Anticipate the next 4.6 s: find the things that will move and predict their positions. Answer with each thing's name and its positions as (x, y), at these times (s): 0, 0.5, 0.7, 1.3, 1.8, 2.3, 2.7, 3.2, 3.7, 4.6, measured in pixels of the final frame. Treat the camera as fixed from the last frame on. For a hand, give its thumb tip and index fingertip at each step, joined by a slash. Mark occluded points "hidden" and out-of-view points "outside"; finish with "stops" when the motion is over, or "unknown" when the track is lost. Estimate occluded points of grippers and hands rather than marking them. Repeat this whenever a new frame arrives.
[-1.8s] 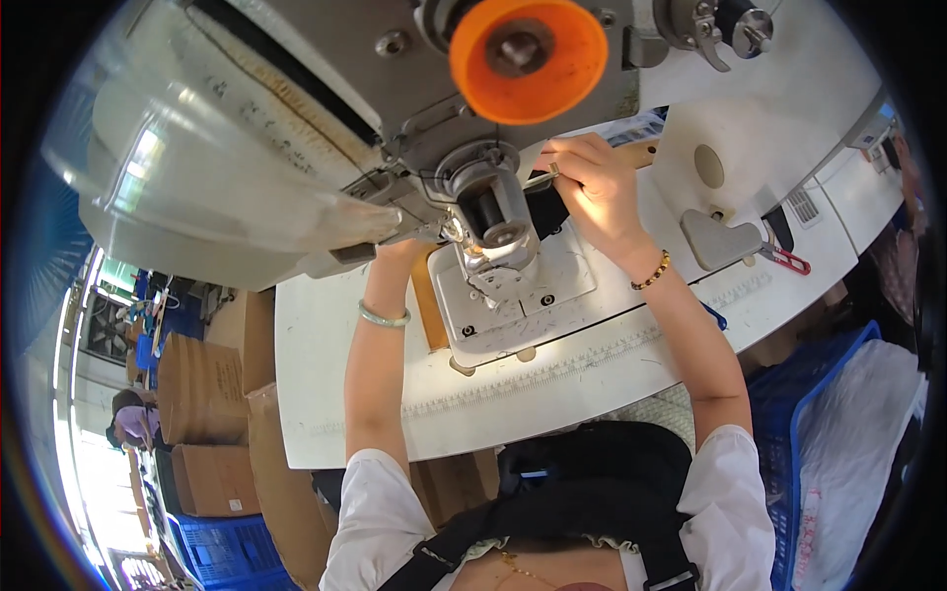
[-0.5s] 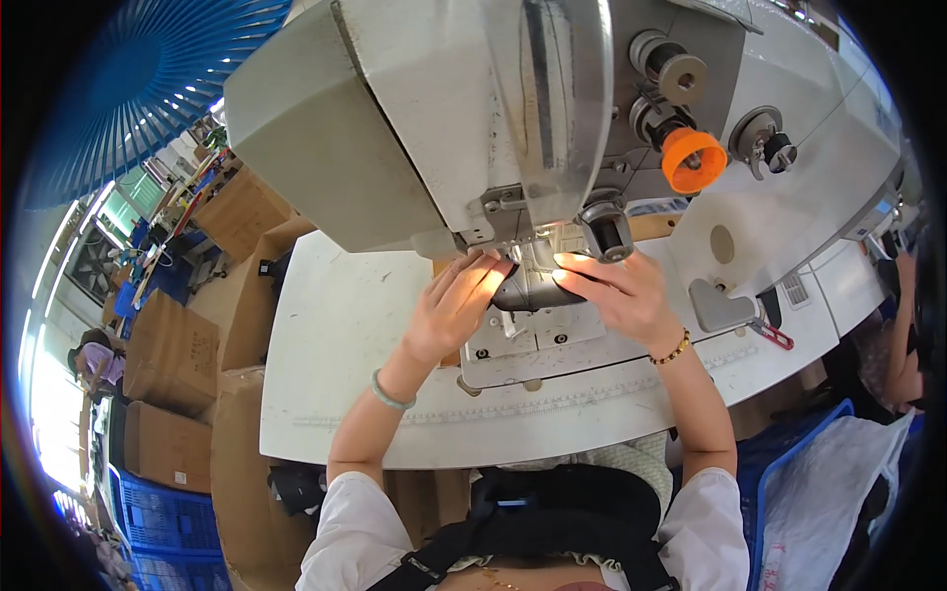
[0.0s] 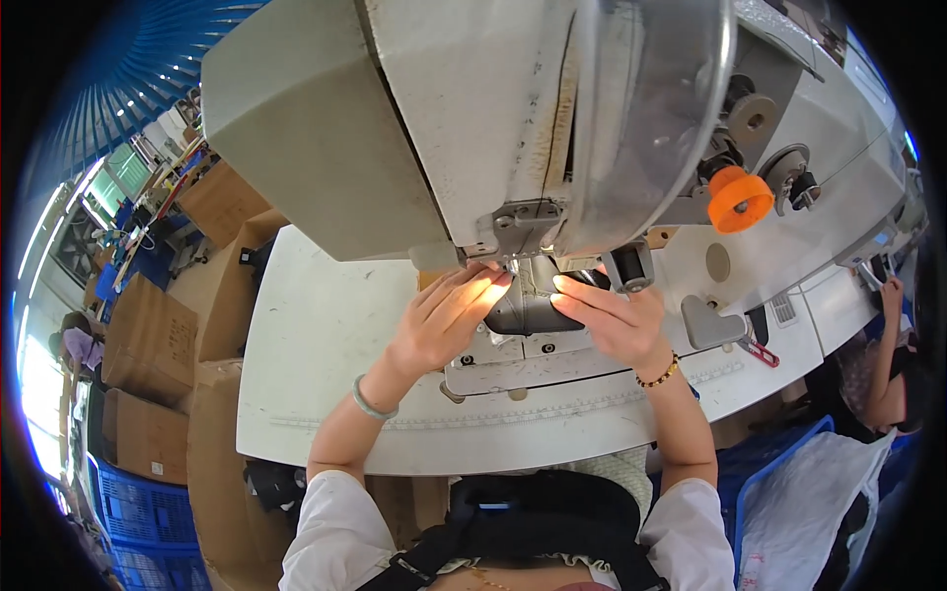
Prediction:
left hand: (477, 298)/(499, 277) (482, 303)/(499, 285) (482, 305)/(498, 287) (479, 308)/(499, 288) (481, 305)/(500, 288) (478, 299)/(497, 283) (474, 296)/(494, 281) (498, 318)/(508, 305) (492, 305)/(505, 300) (479, 297)/(496, 293)
right hand: (585, 306)/(561, 299) (587, 314)/(564, 304) (590, 317)/(564, 306) (590, 315)/(566, 307) (588, 314)/(568, 305) (588, 313)/(566, 304) (585, 309)/(567, 302) (588, 304)/(571, 298) (589, 292)/(578, 289) (586, 278)/(573, 275)

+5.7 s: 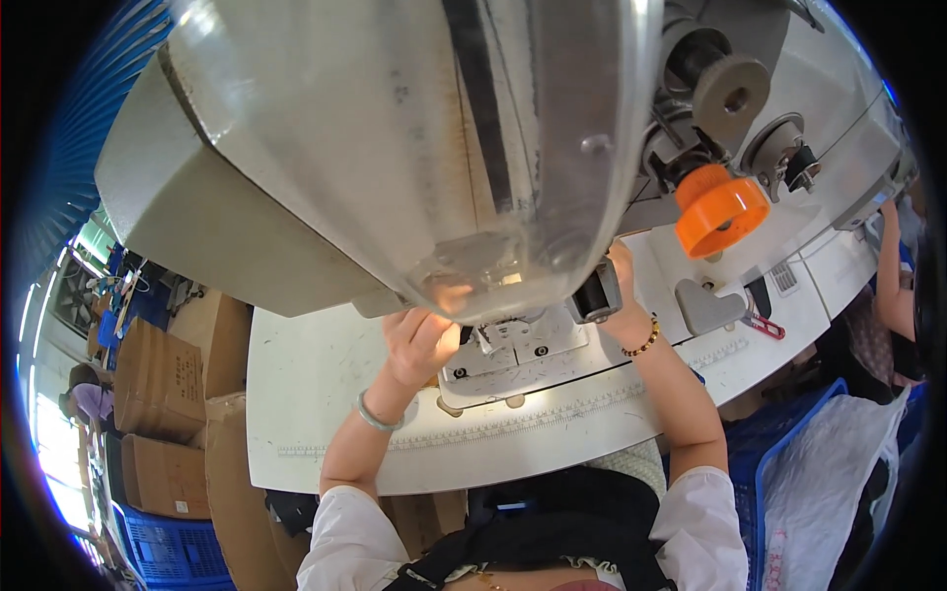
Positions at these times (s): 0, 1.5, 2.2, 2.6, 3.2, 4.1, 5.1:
black fabric bag piece with white label: hidden (350, 346) (472, 468) (476, 471) (471, 474) (482, 471) (483, 474)
thread snips with blue handle: hidden (654, 358) (562, 420) (489, 412) (523, 396) (576, 417) (573, 416)
left hand: (449, 301)/(454, 301) (296, 302)/(281, 295) (442, 384)/(455, 371) (451, 389)/(460, 365) (445, 395)/(457, 371) (477, 406)/(508, 352) (474, 406)/(502, 355)
right hand: (563, 268)/(544, 261) (652, 377)/(648, 345) (573, 384)/(567, 361) (501, 389)/(503, 353) (521, 370)/(528, 346) (569, 411)/(568, 373) (574, 404)/(581, 381)

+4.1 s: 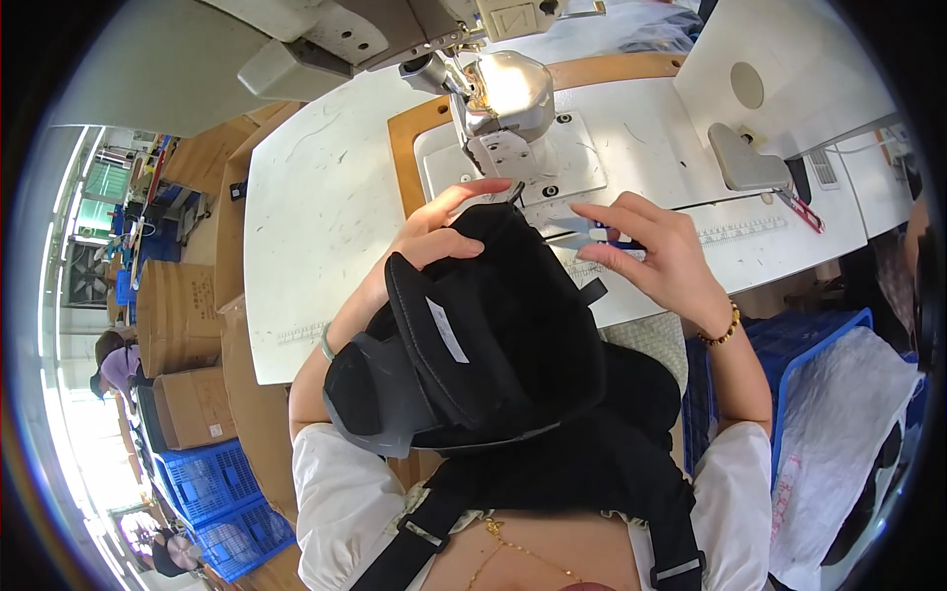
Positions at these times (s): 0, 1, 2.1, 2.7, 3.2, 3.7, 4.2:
thread snips with blue handle: (589, 235) (586, 228) (571, 231) (579, 227) (572, 238) (506, 209) (508, 210)
left hand: (472, 249)/(509, 187) (469, 251)/(503, 191) (476, 251)/(507, 192) (473, 247)/(502, 197) (460, 237)/(493, 216) (459, 237)/(476, 212) (457, 240)/(476, 213)
right hand: (585, 258)/(583, 212) (591, 249)/(599, 220) (585, 250)/(604, 231) (582, 251)/(591, 224) (580, 254)/(582, 224) (515, 232)/(518, 191) (516, 233)/(519, 194)

